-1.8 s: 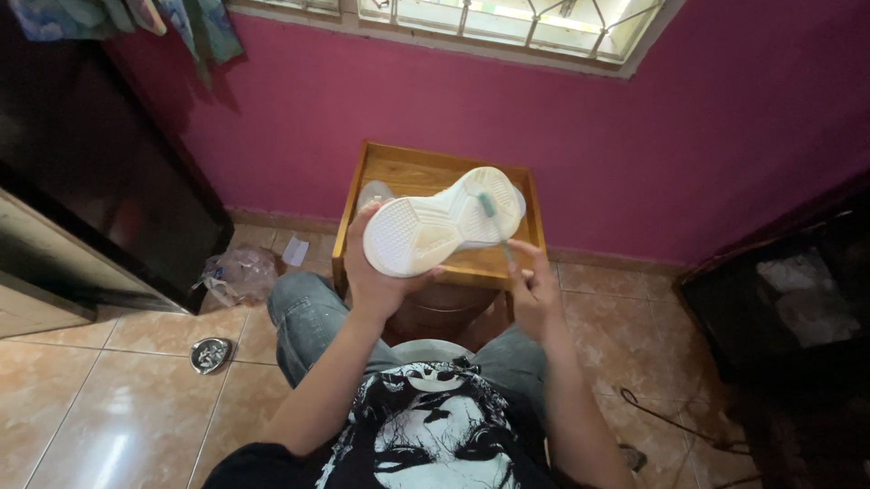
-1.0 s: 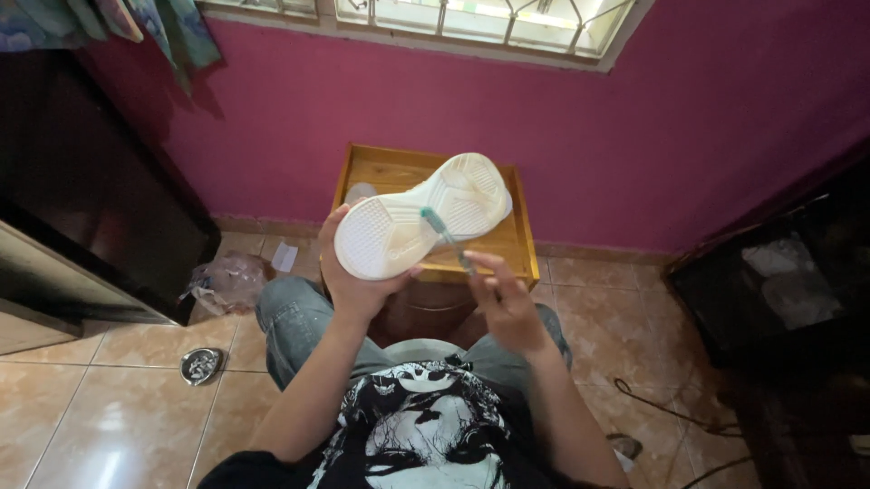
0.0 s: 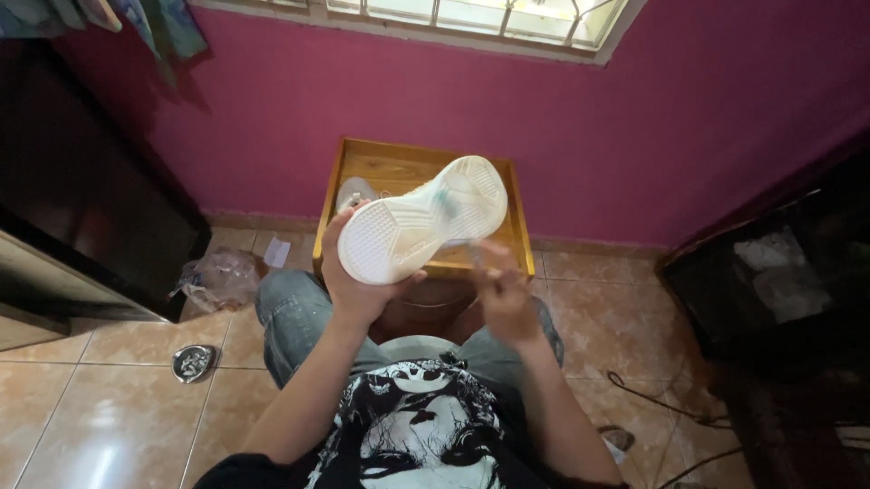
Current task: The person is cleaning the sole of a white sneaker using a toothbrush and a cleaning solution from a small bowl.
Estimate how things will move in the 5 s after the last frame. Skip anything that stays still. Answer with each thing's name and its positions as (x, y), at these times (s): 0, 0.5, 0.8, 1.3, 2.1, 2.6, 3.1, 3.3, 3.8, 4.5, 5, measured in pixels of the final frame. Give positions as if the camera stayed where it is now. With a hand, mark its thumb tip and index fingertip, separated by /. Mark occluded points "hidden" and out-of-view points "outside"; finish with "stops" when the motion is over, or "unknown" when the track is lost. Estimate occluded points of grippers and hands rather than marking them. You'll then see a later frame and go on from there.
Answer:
white sneaker: (421, 221) (420, 220) (436, 239) (445, 261) (419, 258) (391, 228) (397, 233) (395, 233) (391, 232) (422, 249) (392, 230)
teal toothbrush: (465, 230) (434, 246) (427, 249) (417, 261) (405, 268) (359, 249) (362, 255) (364, 256) (372, 262) (478, 239) (513, 239)
left hand: (428, 278)/(342, 207) (431, 270)/(346, 206) (436, 281)/(367, 205) (439, 283)/(391, 216) (399, 256)/(366, 210) (348, 245)/(309, 200) (350, 252)/(312, 201) (351, 252)/(314, 201) (369, 260)/(320, 204) (405, 277)/(360, 216) (384, 277)/(324, 208)
right hand: (475, 270)/(468, 244) (465, 286)/(451, 261) (449, 291)/(439, 273) (443, 290)/(438, 281) (458, 313)/(461, 307) (423, 357)/(431, 362) (422, 361)/(443, 381) (423, 360)/(439, 376) (454, 309)/(451, 298) (498, 248)/(490, 253) (512, 239)/(520, 256)

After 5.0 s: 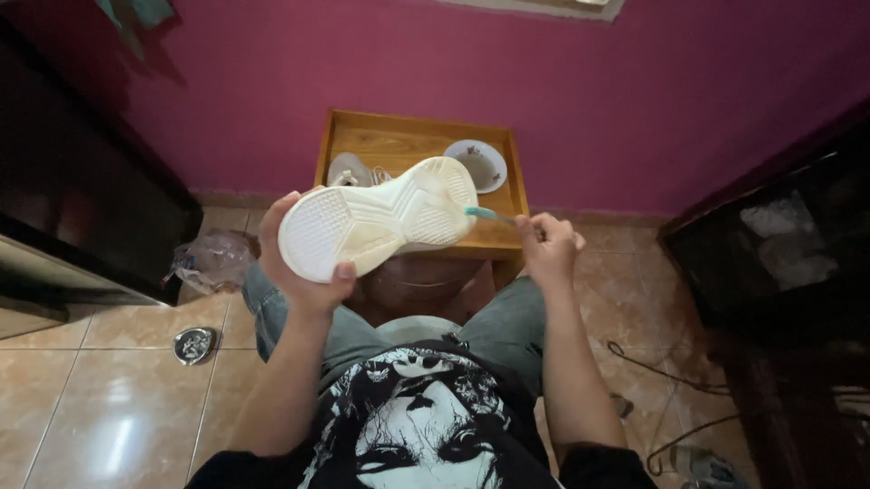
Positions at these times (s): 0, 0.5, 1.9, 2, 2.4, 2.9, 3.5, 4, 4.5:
white sneaker: (379, 220) (411, 245) (419, 248) (419, 251) (421, 255) (420, 248) (416, 238) (411, 230) (408, 221)
teal toothbrush: (511, 221) (480, 242) (459, 247) (473, 240) (461, 249) (461, 242) (497, 225) stops
left hand: (372, 271)/(303, 198) (411, 288)/(356, 214) (423, 294)/(373, 221) (421, 297)/(374, 223) (428, 303)/(380, 230) (416, 303)/(363, 230) (418, 299)/(350, 224) (411, 285)/(343, 215) (410, 269)/(340, 207)
right hand: (510, 221)/(519, 238) (484, 236)/(491, 246) (467, 240)/(468, 255) (477, 235)/(474, 247) (471, 241)/(477, 259) (475, 240)/(478, 252) (501, 228)/(515, 233) (501, 229)/(519, 235) (499, 220)/(515, 231)

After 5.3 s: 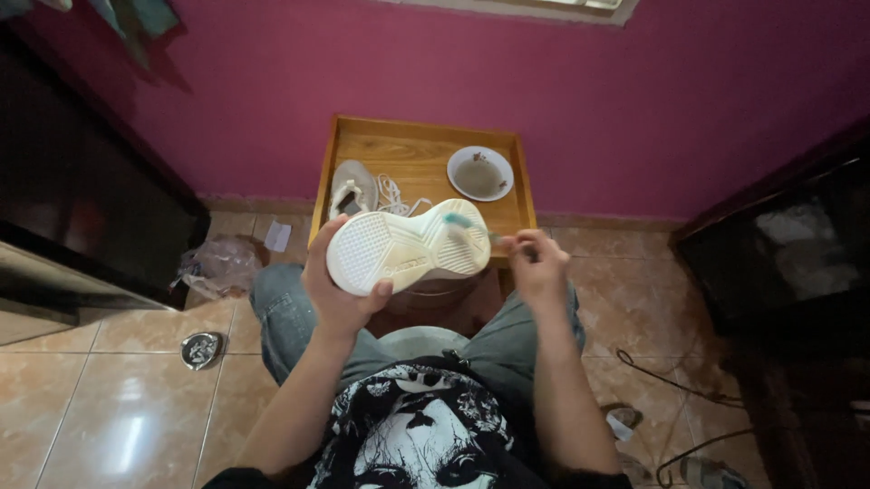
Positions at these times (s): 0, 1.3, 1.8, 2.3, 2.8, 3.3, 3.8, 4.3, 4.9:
white sneaker: (408, 249) (406, 245) (407, 245) (396, 243) (390, 242) (390, 240) (396, 238) (404, 240) (403, 241)
teal toothbrush: (489, 235) (484, 235) (513, 226) (501, 228) (498, 232) (471, 242) (451, 252) (453, 248) (497, 223)
left hand: (396, 283)/(338, 218) (389, 295)/(323, 223) (387, 297)/(321, 224) (370, 291)/(305, 217) (362, 290)/(296, 215) (369, 290)/(298, 217) (370, 293)/(300, 217) (398, 295)/(322, 225) (395, 294)/(321, 225)
right hand: (510, 240)/(514, 244) (499, 241)/(508, 245) (528, 235)/(536, 238) (511, 235)/(521, 242) (504, 237)/(516, 249) (484, 247)/(496, 251) (473, 257)/(478, 260) (475, 255)/(479, 262) (506, 238)/(513, 245)

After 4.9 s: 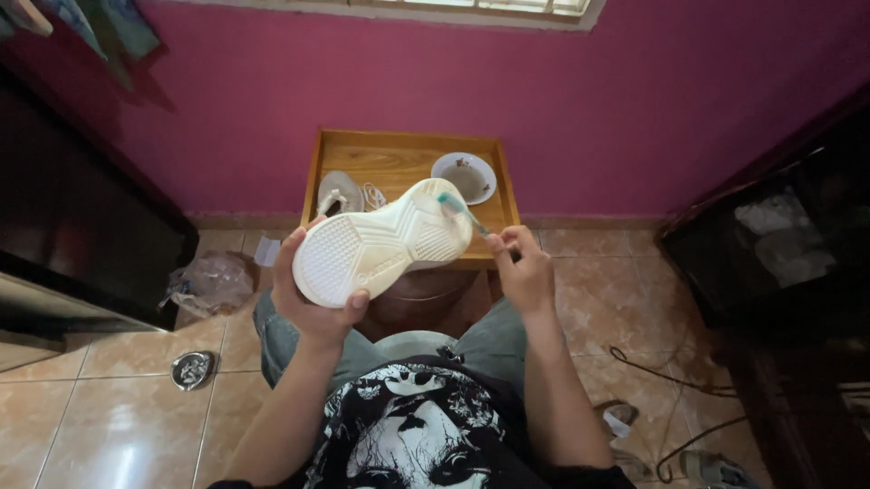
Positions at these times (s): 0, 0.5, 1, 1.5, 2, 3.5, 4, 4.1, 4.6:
white sneaker: (383, 243) (385, 247) (390, 249) (381, 247) (383, 250) (406, 269) (403, 269) (398, 262) (391, 257)
teal toothbrush: (477, 224) (477, 224) (454, 238) (425, 251) (447, 243) (404, 266) (401, 270) (402, 264) (423, 252)
left hand: (377, 295)/(303, 231) (379, 296)/(307, 233) (386, 299)/(315, 237) (375, 298)/(300, 238) (378, 297)/(305, 235) (410, 279)/(362, 220) (400, 278)/(356, 222) (386, 278)/(339, 222) (385, 282)/(330, 221)
right hand: (487, 238)/(495, 245) (488, 240)/(495, 244) (466, 253)/(474, 258) (451, 269)/(453, 265) (475, 267)/(472, 254) (418, 326)/(408, 334) (415, 333)/(401, 329) (419, 332)/(408, 291) (441, 298)/(426, 274)

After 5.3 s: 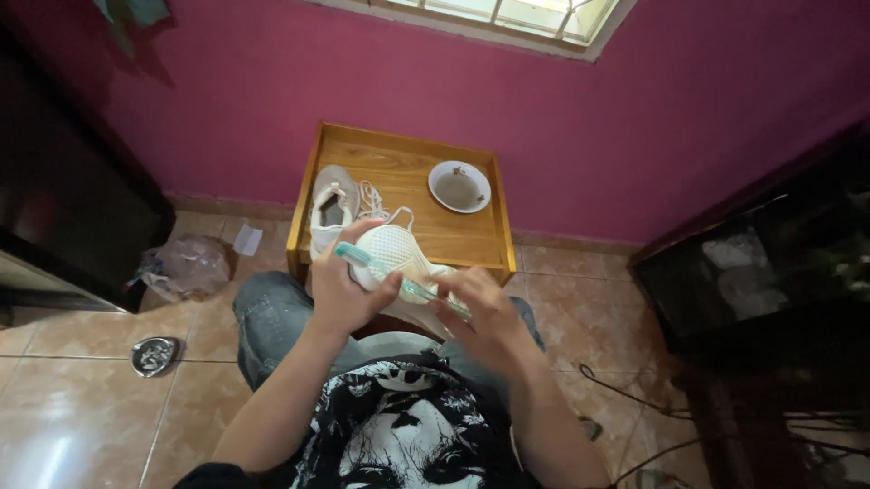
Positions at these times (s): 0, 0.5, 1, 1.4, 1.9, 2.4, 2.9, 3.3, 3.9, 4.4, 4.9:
white sneaker: (404, 276) (403, 268) (394, 260) (390, 257) (388, 248) (371, 220) (392, 217) (421, 227) (452, 237) (410, 199) (424, 218)
teal toothbrush: (404, 283) (388, 278) (381, 272) (381, 276) (376, 274) (463, 221) (519, 212) (535, 217) (576, 230) (429, 260) (489, 224)
left hand: (408, 277)/(382, 223) (379, 262)/(359, 215) (371, 257)/(349, 211) (384, 271)/(350, 211) (389, 272)/(345, 211) (357, 270)/(288, 216) (360, 297)/(288, 229) (370, 287)/(312, 223) (420, 315)/(342, 221) (416, 292)/(316, 223) (428, 302)/(343, 228)
right hand: (433, 304)/(427, 278) (420, 467)/(441, 416) (525, 445)/(487, 465) (456, 317)/(445, 304) (407, 285)/(393, 260) (484, 253)/(477, 236) (517, 237)/(499, 237) (523, 242)/(503, 253) (547, 252)/(519, 250) (447, 288)/(436, 261) (503, 256)/(502, 222)

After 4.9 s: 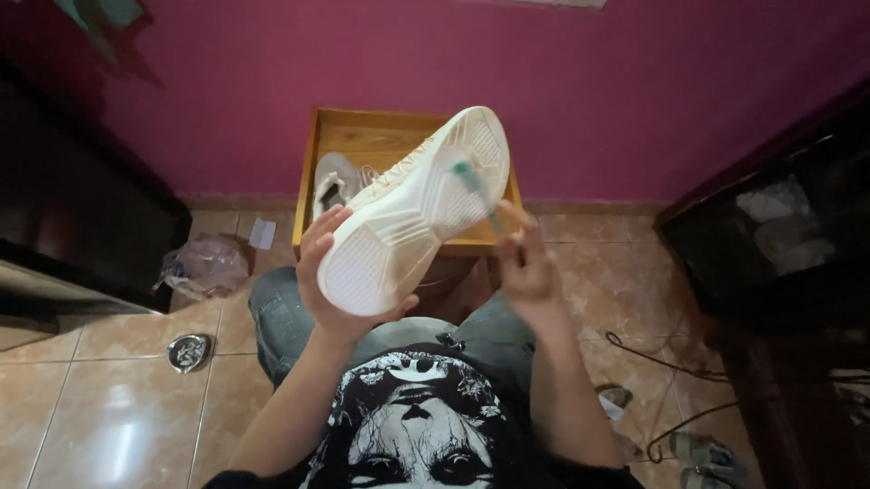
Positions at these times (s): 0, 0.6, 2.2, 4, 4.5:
white sneaker: (413, 213) (411, 211) (426, 219) (445, 224) (431, 215)
left hand: (426, 301)/(327, 233) (423, 305)/(319, 238) (430, 297)/(401, 252) (639, 403)/(604, 359) unknown
right hand: (507, 241)/(504, 204) (522, 254)/(506, 218) (498, 236)/(489, 245) (468, 212)/(421, 202) (469, 198)/(421, 207)

